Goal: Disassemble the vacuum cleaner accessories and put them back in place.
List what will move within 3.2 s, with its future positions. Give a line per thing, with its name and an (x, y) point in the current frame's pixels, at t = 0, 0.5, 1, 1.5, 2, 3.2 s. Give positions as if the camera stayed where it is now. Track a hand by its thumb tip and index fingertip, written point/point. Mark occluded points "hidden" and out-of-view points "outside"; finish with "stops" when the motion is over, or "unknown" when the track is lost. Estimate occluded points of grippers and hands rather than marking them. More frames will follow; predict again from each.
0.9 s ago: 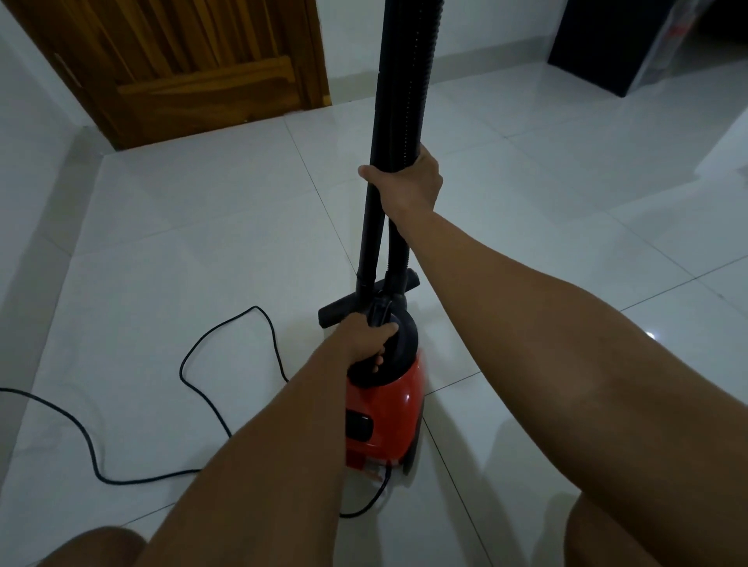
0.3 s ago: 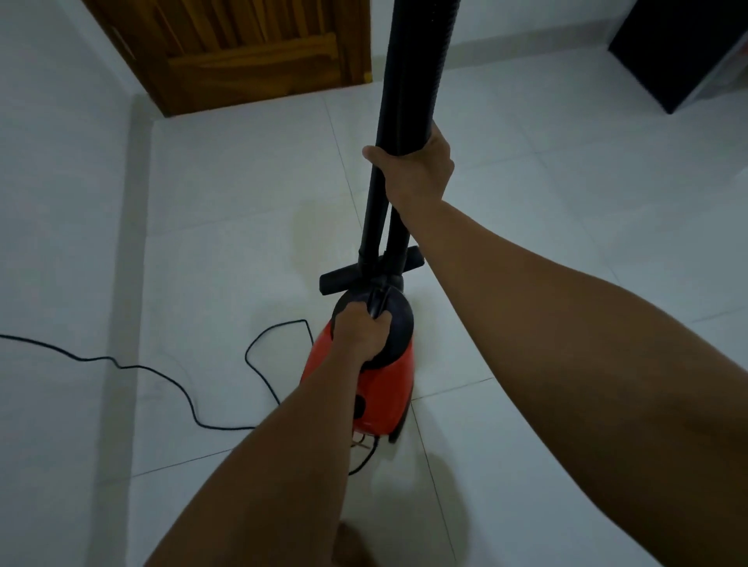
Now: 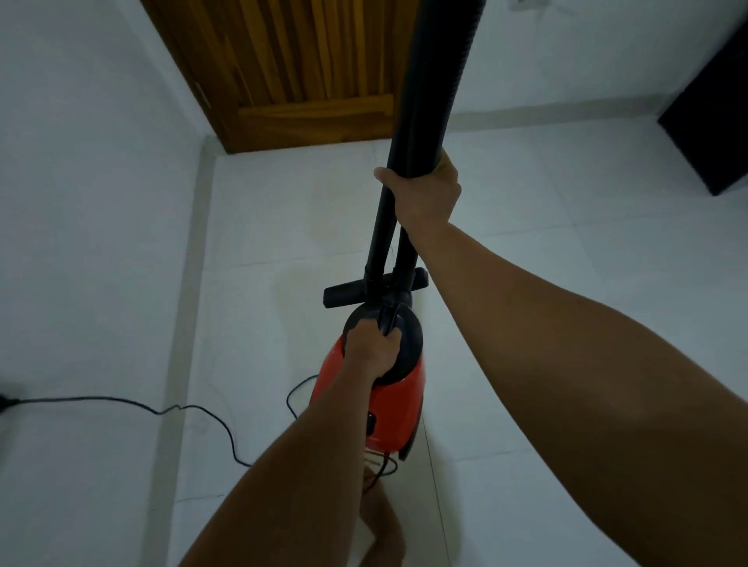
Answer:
red and black vacuum cleaner body: (379, 380) (306, 209) (256, 109) (208, 111) (209, 151) (210, 165)
black vacuum hose and wand with floor nozzle: (416, 146) outside outside outside (191, 45) (180, 75)
left hand: (394, 329)/(388, 341) (320, 171)/(314, 178) (263, 85)/(263, 93) (215, 90)/(215, 99) (216, 140)/(214, 142) (212, 149)/(211, 160)
right hand: (374, 172)/(408, 158) (284, 3)/outside outside outside (181, 60)/(194, 55) (176, 91)/(186, 82)

